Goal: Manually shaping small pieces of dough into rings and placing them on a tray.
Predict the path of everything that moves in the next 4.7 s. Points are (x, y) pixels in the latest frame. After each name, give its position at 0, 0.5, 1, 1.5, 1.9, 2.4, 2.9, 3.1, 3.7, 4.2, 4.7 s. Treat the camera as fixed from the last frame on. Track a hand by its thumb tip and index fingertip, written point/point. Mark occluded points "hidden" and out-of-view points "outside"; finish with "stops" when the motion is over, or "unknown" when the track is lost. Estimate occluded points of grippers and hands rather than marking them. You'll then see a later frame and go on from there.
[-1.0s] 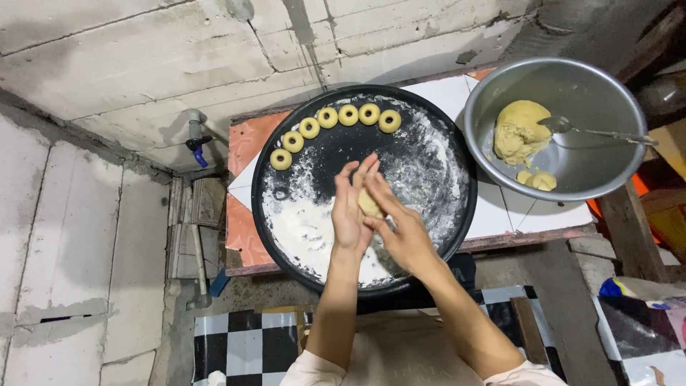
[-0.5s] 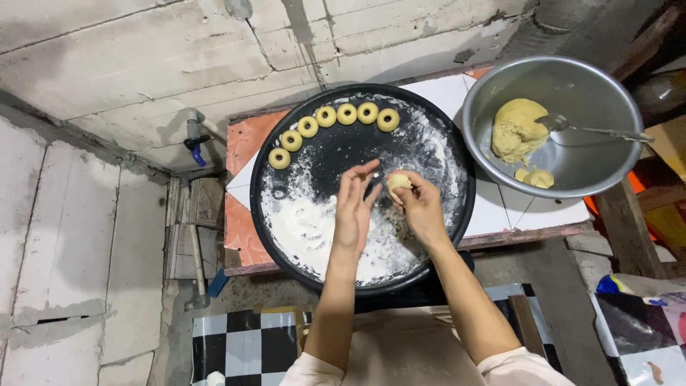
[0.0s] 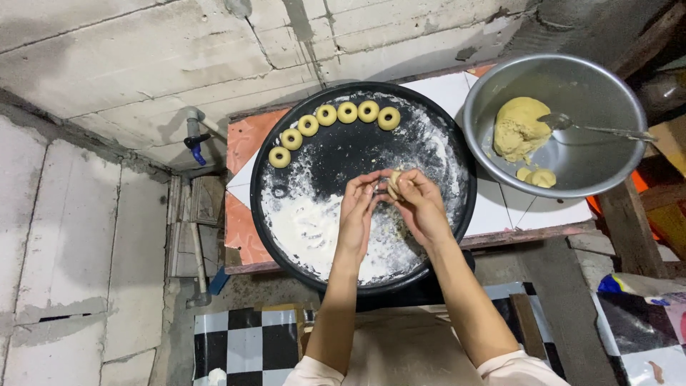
small piece of yellow dough: (396, 184) (403, 182) (407, 188) (393, 199) (394, 200) (364, 205) (346, 211) (346, 211) (358, 211) (398, 194) (408, 177)
left hand: (370, 187)/(371, 180) (373, 192)/(373, 184) (376, 194)/(376, 186) (365, 192)/(368, 182) (367, 189)/(367, 173) (367, 198)/(370, 185) (314, 196)/(339, 220) (314, 191)/(339, 211) (344, 188)/(342, 176) (333, 199)/(349, 165) (357, 197)/(364, 182)
right hand: (398, 179)/(394, 179) (399, 183)/(401, 165) (398, 181)/(391, 181) (398, 182)/(396, 164) (385, 199)/(399, 170) (402, 181)/(394, 166) (386, 194)/(378, 186) (385, 196)/(376, 189) (359, 229)/(354, 194) (397, 198)/(393, 175) (394, 195)/(407, 158)

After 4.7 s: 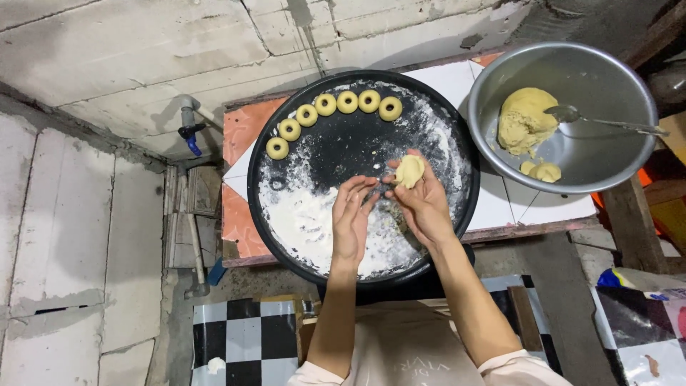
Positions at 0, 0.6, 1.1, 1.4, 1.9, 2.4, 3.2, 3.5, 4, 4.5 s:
small piece of yellow dough: (409, 170) (410, 184) (414, 191) (412, 201) (385, 204) (345, 206) (372, 226) (387, 217) (394, 228) (381, 231)
left hand: (357, 192)/(364, 176) (363, 194)/(368, 183) (361, 196)/(365, 186) (368, 197)/(372, 187) (384, 198)/(381, 172) (328, 190)/(354, 192) (342, 185)/(347, 148) (372, 209)/(364, 157) (380, 232)/(369, 151) (358, 196)/(360, 139)
right hand: (395, 190)/(409, 151) (392, 186)/(401, 163) (406, 182)/(405, 176) (428, 171)/(420, 210) (401, 181)/(395, 152) (394, 180)/(381, 167) (388, 187)/(381, 146) (398, 181)/(401, 131) (408, 211)/(406, 156) (396, 229)/(389, 172)

